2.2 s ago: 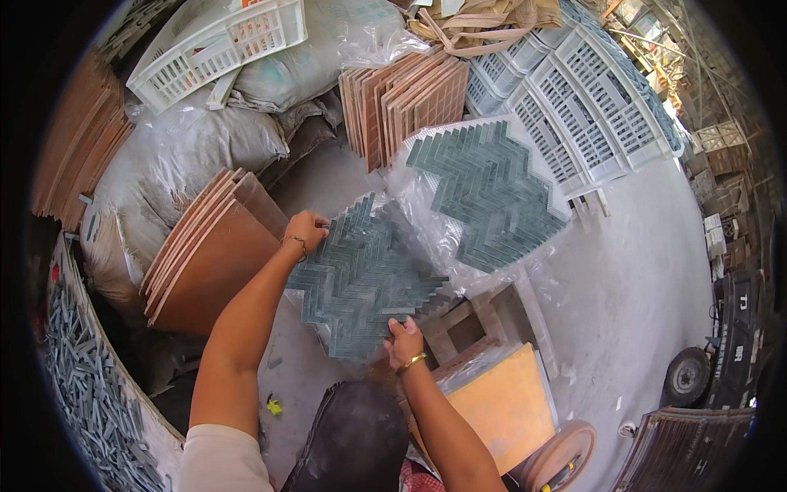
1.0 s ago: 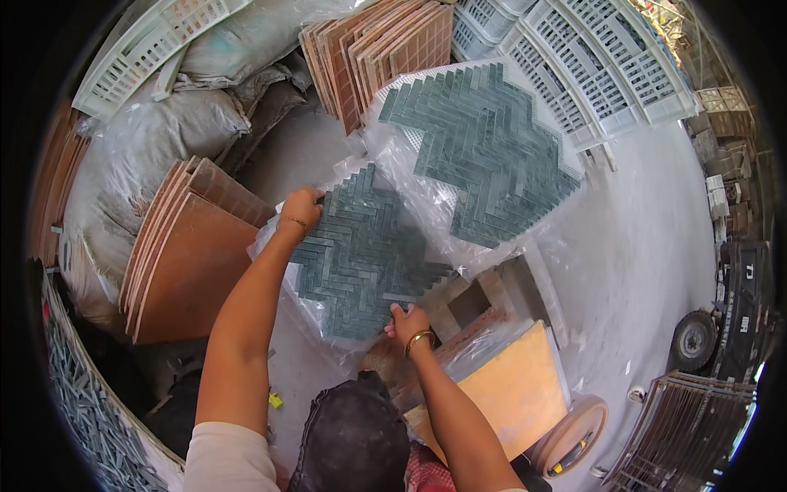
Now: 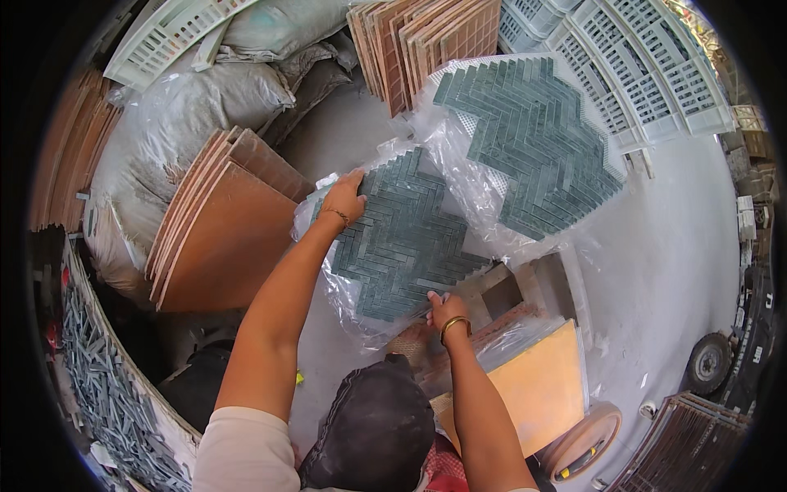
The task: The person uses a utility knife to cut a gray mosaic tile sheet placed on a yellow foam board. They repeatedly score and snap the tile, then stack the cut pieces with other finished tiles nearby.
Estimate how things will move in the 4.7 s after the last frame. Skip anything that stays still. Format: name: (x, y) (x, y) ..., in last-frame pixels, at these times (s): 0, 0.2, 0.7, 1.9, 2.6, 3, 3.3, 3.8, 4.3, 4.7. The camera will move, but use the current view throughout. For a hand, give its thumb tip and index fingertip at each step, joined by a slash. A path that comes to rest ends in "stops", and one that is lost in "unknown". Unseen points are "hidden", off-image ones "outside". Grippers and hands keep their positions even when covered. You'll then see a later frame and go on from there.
yellow foam board: (523, 391) (523, 391) (523, 391) (518, 403) (509, 392) (516, 403) (527, 419) (515, 394) (532, 406) (579, 400)
left hand: (362, 197)/(361, 169) (315, 216)/(288, 203) (368, 264)/(333, 261) (488, 356)/(479, 312) (454, 339)/(448, 328) (418, 336)/(416, 327) (509, 447)/(516, 446) (446, 342)/(439, 314) (506, 361)/(494, 363) (495, 376)/(496, 359)
right hand: (432, 293)/(436, 303) (453, 300)/(454, 310) (464, 383)/(462, 382) (506, 433)/(520, 429) (517, 427)/(521, 415) (530, 441)/(539, 432) (551, 453)/(556, 445) (498, 429)/(502, 426) (524, 430)/(522, 423) (512, 420)/(518, 419)

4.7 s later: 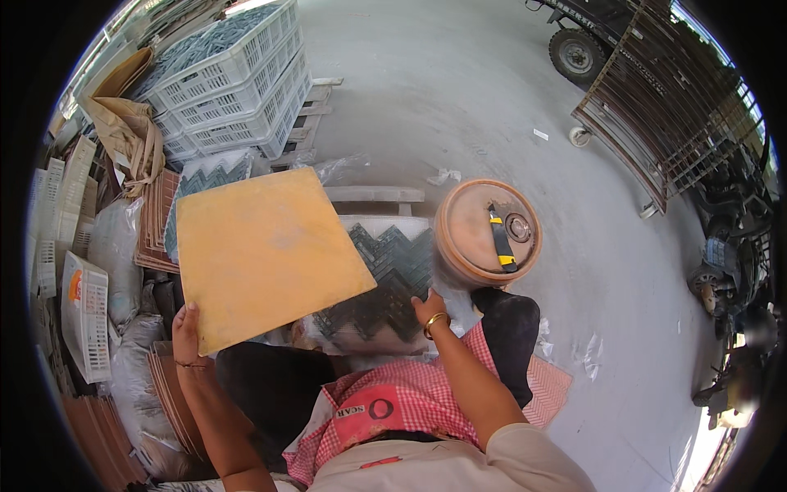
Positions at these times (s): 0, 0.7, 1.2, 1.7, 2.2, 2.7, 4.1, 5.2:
yellow foam board: (267, 256) (204, 306) (292, 273) (371, 274) stops
green herringbone mosaic tile sheet: (381, 283) (374, 271) (465, 171) (458, 229) (368, 277) (383, 268) (383, 283) (366, 285)
clear plastic film: (384, 330) (374, 278) (462, 167) (455, 231) (370, 273) (378, 269) (383, 282) (174, 336)
left hand: (190, 300)/(204, 296) (173, 360)/(183, 354) (267, 311)/(278, 310) (324, 307)/(316, 312) (317, 285)/(318, 290) (341, 287)/(337, 291) (330, 291)/(318, 280) (128, 349)/(136, 357)
right hand: (412, 297)/(429, 290) (400, 264)/(411, 263) (480, 148)/(473, 143) (458, 206)/(462, 200) (314, 296)/(320, 273) (436, 279)/(438, 275) (443, 297)/(445, 296) (377, 314)/(372, 306)

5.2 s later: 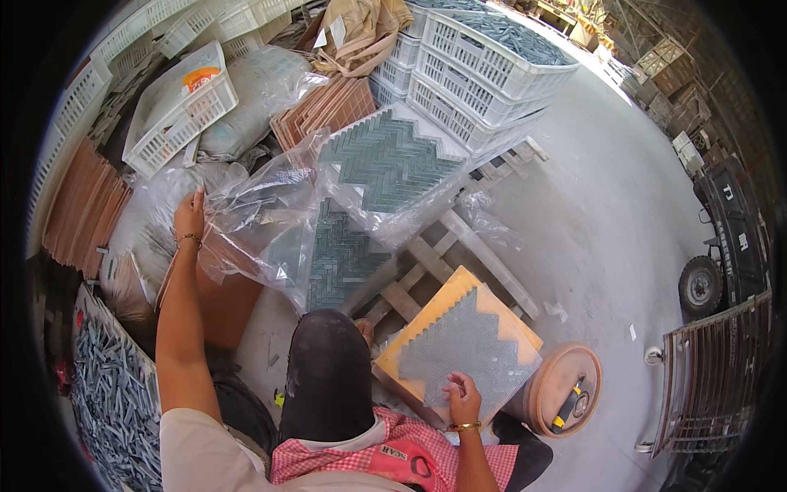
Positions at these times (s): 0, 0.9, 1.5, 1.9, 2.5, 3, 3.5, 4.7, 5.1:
clear plastic film: (256, 224) (237, 230) (315, 266) (326, 271) (326, 270) (323, 266) (319, 261) (319, 256) (325, 259)
left hand: (200, 186)/(198, 198) (244, 212)/(241, 210) (353, 283)/(342, 261) (307, 277)/(284, 287) (308, 279)/(283, 284) unknown
right hand: (453, 385)/(453, 375) (453, 389)/(453, 383) (456, 389)/(454, 385) (458, 390)/(459, 391) (456, 385)/(457, 385) (457, 388)/(459, 387) (456, 387)/(457, 386) (453, 389)/(454, 387) (560, 411)/(571, 404)

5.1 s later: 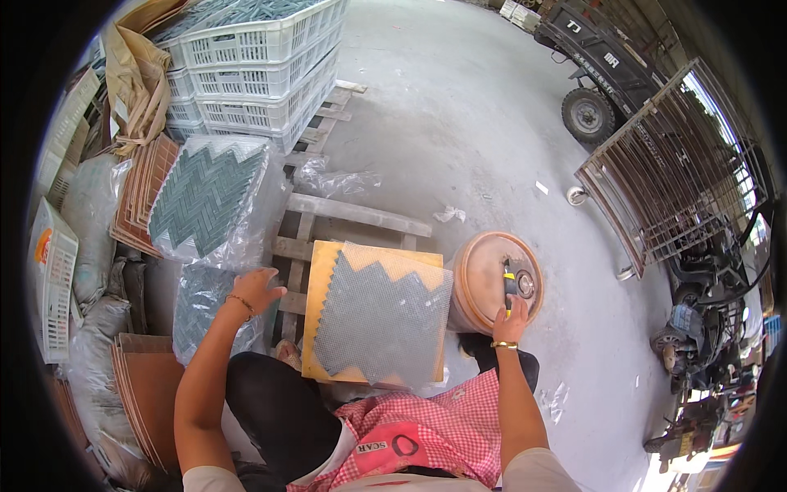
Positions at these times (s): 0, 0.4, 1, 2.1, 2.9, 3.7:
black and yellow utility knife: (509, 285) (501, 285) (401, 281) (347, 324) (331, 310) (326, 322)
left hand: (284, 289)/(274, 274) (308, 353)/(284, 340) (309, 349)/(306, 348) (314, 294)/(311, 292) stops
right hand: (504, 308)/(510, 295) (489, 302)/(509, 296) (415, 303)/(420, 282) (339, 316)/(340, 294) (331, 314)/(329, 286) (323, 321)/(321, 295)

